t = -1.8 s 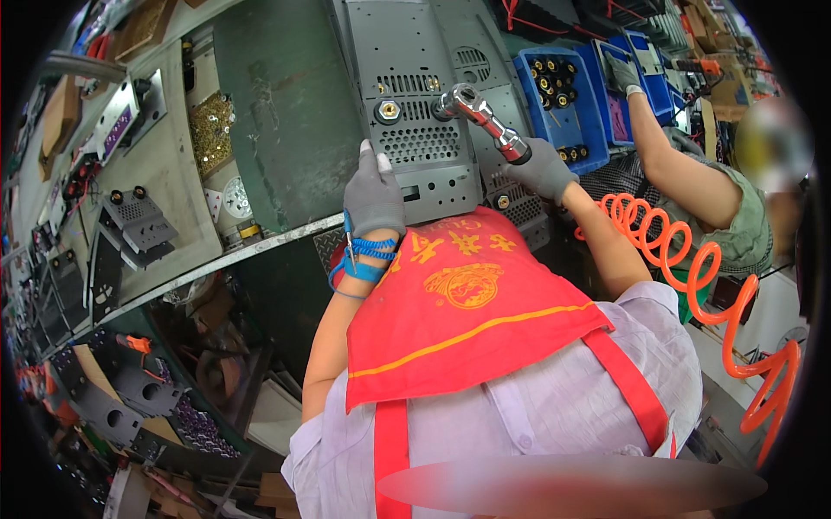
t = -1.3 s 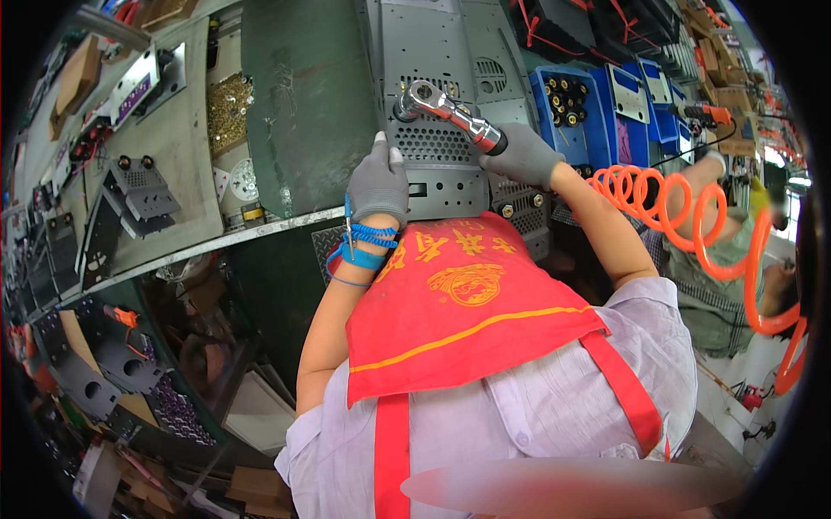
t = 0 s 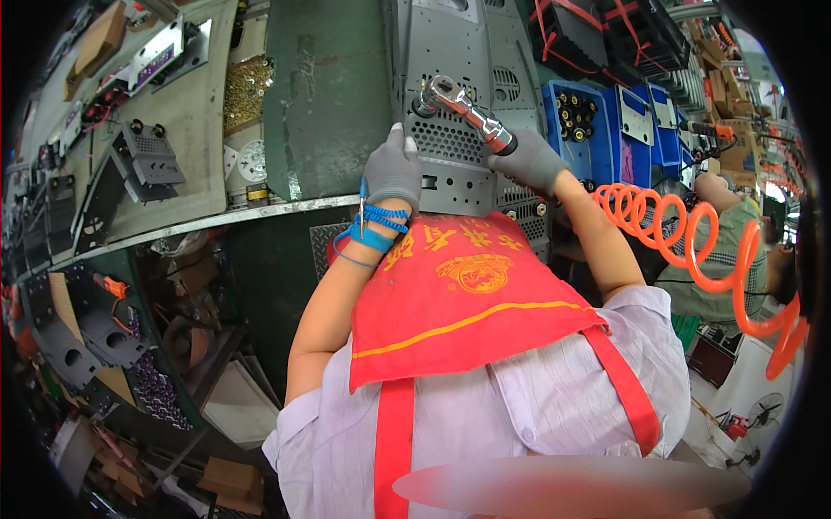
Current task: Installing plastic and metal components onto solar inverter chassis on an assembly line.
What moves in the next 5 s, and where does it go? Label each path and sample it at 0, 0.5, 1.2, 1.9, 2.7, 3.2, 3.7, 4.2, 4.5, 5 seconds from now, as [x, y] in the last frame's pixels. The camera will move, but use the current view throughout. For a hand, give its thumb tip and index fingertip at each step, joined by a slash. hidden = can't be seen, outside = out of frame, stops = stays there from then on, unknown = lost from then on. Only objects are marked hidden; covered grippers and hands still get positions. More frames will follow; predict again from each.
pneumatic ratchet wrench with orange coiled hose: [478, 119] [517, 110] [506, 113] [508, 112] [469, 96] [469, 95] [481, 86] [503, 130] stops
gray perforated metal chassis panel: [448, 71] [289, 72] [313, 95] [313, 95] [313, 95] [313, 95] [313, 95] hidden hidden hidden
gray perforated metal chassis panel: hidden [440, 57] [438, 55] [436, 56] [435, 57] [435, 56] [433, 45] [307, 80] stops
left hand: [410, 135]/[398, 123] [256, 179]/[247, 161] [407, 112]/[392, 105] [406, 116]/[390, 103] [407, 115]/[392, 104] [406, 113]/[391, 103] [394, 104]/[383, 94] [274, 158]/[268, 147] [295, 145]/[280, 138] [399, 138]/[385, 124]
right hand: [494, 163]/[500, 159] [518, 148]/[527, 148] [511, 150]/[518, 150] [513, 150]/[522, 152] [479, 135]/[488, 132] [478, 135]/[488, 134] [492, 131]/[500, 126] [509, 173]/[517, 173] stops

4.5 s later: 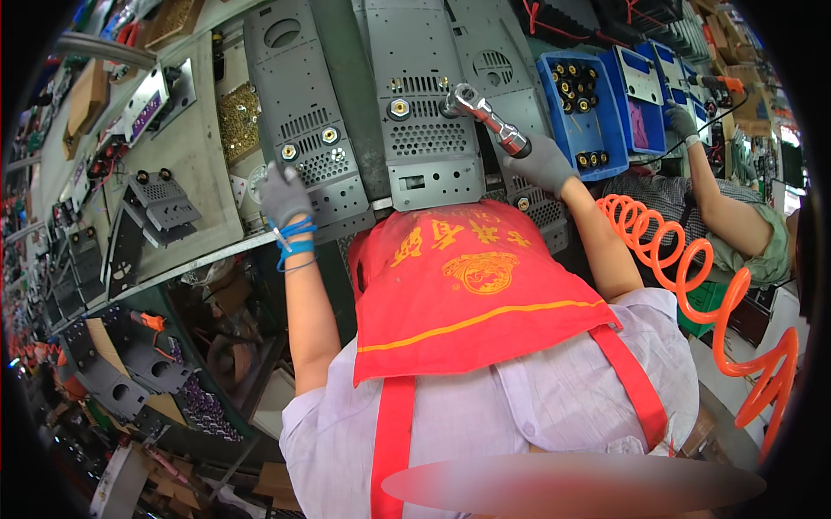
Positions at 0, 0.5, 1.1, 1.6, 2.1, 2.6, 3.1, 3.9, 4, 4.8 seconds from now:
pneumatic ratchet wrench with orange coiled hose: [496, 125] [497, 119] [497, 118] [450, 107] [451, 109] [447, 109] [493, 101] [481, 97] [482, 98] [457, 87]
gray perforated metal chassis panel: [418, 70] [416, 67] [415, 67] [414, 65] [414, 67] [413, 66] [281, 120] [303, 114] stops
left hand: [296, 166]/[280, 161] [393, 144]/[377, 132] [390, 144]/[377, 130] [389, 138]/[380, 131] [390, 138]/[377, 130] [386, 139]/[374, 127] [275, 213]/[268, 199] [385, 111]/[372, 107] stops
right hand: [510, 161]/[516, 154] [510, 158]/[517, 153] [510, 157]/[519, 152] [472, 147]/[479, 139] [472, 149]/[479, 141] [468, 150]/[480, 143] [493, 142]/[505, 144] [494, 133]/[500, 132] [495, 135]/[502, 134] [473, 127]/[484, 122]

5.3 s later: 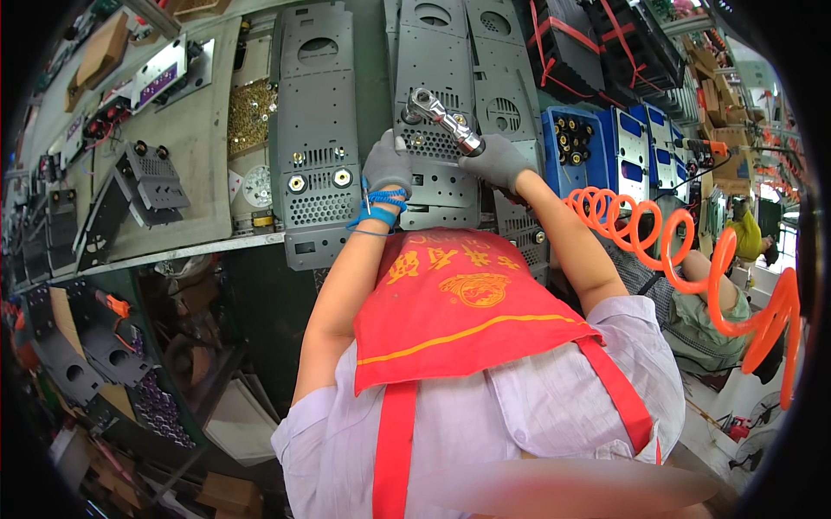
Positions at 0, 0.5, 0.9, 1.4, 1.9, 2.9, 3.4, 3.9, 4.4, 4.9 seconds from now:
pneumatic ratchet wrench with orange coiled hose: [453, 126] [453, 129] [459, 123] [490, 157] [487, 167] [489, 167] [449, 154] [450, 149] [450, 150] [474, 137]
gray perforated metal chassis panel: [435, 86] [435, 89] [434, 84] [310, 119] stops
gray perforated metal chassis panel: hidden hidden hidden [434, 101] [434, 101] [432, 104] [432, 102] [433, 102] [434, 102] [403, 94]
left hand: [399, 138]/[390, 131] [398, 142]/[390, 134] [396, 134]/[386, 127] [274, 195]/[271, 191] [389, 162]/[376, 151] [394, 166]/[385, 162] [396, 165]/[387, 157] [397, 166]/[389, 159] [397, 167]/[390, 159] [355, 170]/[346, 154]
right hand: [464, 164]/[474, 160] [464, 165]/[473, 162] [468, 163]/[476, 158] [494, 194]/[499, 194] [495, 200]/[501, 196] [494, 200]/[502, 200] [465, 187]/[474, 181] [462, 187]/[471, 182] [463, 189]/[473, 184] [484, 182]/[490, 177]

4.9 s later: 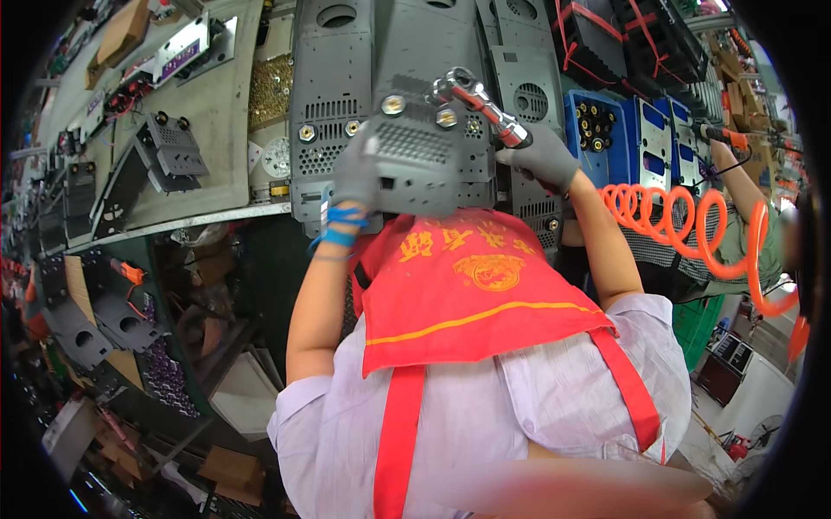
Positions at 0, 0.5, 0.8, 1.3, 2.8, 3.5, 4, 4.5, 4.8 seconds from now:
pneumatic ratchet wrench with orange coiled hose: [493, 113] [509, 125] [508, 125] [495, 111] [498, 121] [459, 113] [453, 116] [462, 109] [499, 99]
gray perforated metal chassis panel: [423, 70] [323, 110] [325, 94] stops
gray perforated metal chassis panel: hidden [444, 67] [444, 67] [439, 65] [441, 72] [440, 66] [435, 64] [444, 66] [386, 54]
left hand: [373, 141]/[365, 126] [288, 201]/[278, 192] [339, 172]/[319, 155] [412, 125]/[401, 129] [412, 126]/[399, 113] [414, 130]/[402, 116] [410, 129]/[398, 119] [413, 124]/[397, 115] [332, 131]/[327, 119]
right hand: [502, 157]/[509, 154] [506, 159]/[510, 158] [504, 156]/[508, 155] [500, 148]/[507, 151] [499, 156]/[506, 155] [470, 147]/[480, 145] [466, 150]/[477, 152] [471, 147]/[481, 145] [496, 143]/[500, 143]

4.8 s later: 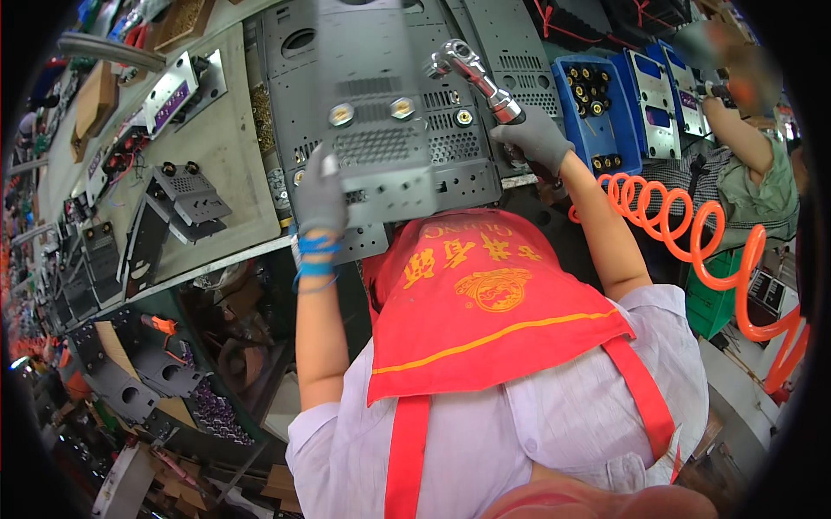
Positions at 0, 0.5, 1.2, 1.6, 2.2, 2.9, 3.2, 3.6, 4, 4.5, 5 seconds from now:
pneumatic ratchet wrench with orange coiled hose: [490, 90] [498, 134] [496, 137] [498, 135] [456, 133] [455, 134] [456, 132] [494, 99] [487, 118] stops
gray perforated metal chassis panel: [367, 67] [298, 110] [299, 107] [299, 107] [299, 107] [299, 107] [299, 107] hidden hidden hidden hidden
gray perforated metal chassis panel: [440, 80] [440, 80] [433, 83] [431, 86] [430, 86] [428, 84] [427, 83] [332, 97] [313, 133] [307, 117] [307, 117]
left hand: [331, 156]/[324, 144] [285, 197]/[275, 191] [409, 152]/[396, 142] [412, 151]/[398, 136] [413, 152]/[398, 138] [411, 152]/[399, 139] [411, 147]/[397, 136] [306, 197]/[295, 176] [294, 215]/[284, 214] [411, 134]/[402, 137] [408, 137]/[403, 141]
right hand: [496, 135]/[501, 133] [510, 170]/[515, 166] [505, 171]/[512, 166] [508, 167]/[515, 163] [477, 166]/[485, 158] [474, 163]/[487, 158] [475, 166]/[486, 158] [498, 139]/[510, 143] [498, 151]/[505, 146] stops

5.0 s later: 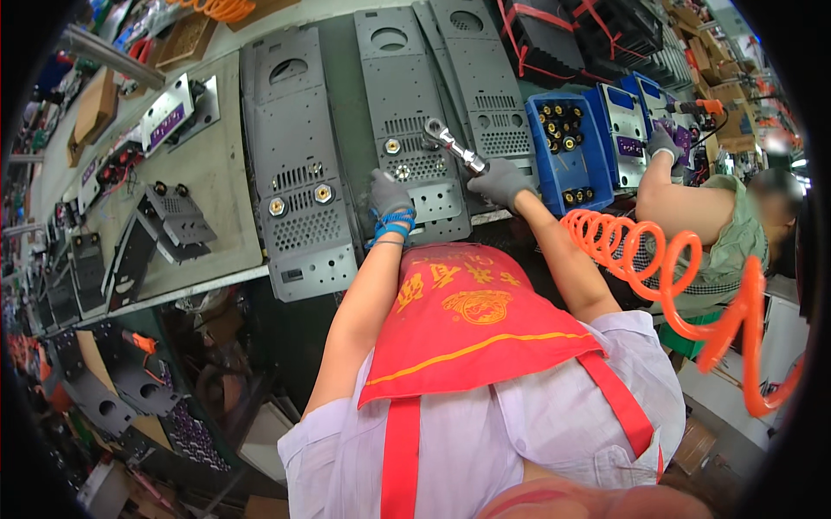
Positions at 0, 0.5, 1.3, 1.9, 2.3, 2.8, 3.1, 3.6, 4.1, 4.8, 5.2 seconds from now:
pneumatic ratchet wrench with orange coiled hose: [461, 152] [427, 152] [425, 155] [442, 134] [479, 167] [469, 184] [468, 182] [472, 181] [433, 182] [434, 184] [434, 177]
gray perforated metal chassis panel: [405, 112] [406, 109] [406, 112] [409, 98] [284, 152] [287, 160] stops
left hand: [387, 174]/[382, 177] [389, 173]/[384, 178] [389, 175]/[384, 178] [386, 162]/[380, 163] [258, 250]/[251, 234] [333, 208]/[317, 189] [398, 197]/[387, 203] stops
right hand: [470, 185]/[477, 182] [445, 181]/[453, 176] [441, 184]/[453, 181] [456, 173]/[465, 169] [481, 204]/[487, 202] [479, 211]/[486, 207] [479, 211]/[486, 206] [481, 209]/[489, 203] [451, 207]/[462, 201] [448, 209]/[458, 206] [451, 201]/[463, 197]

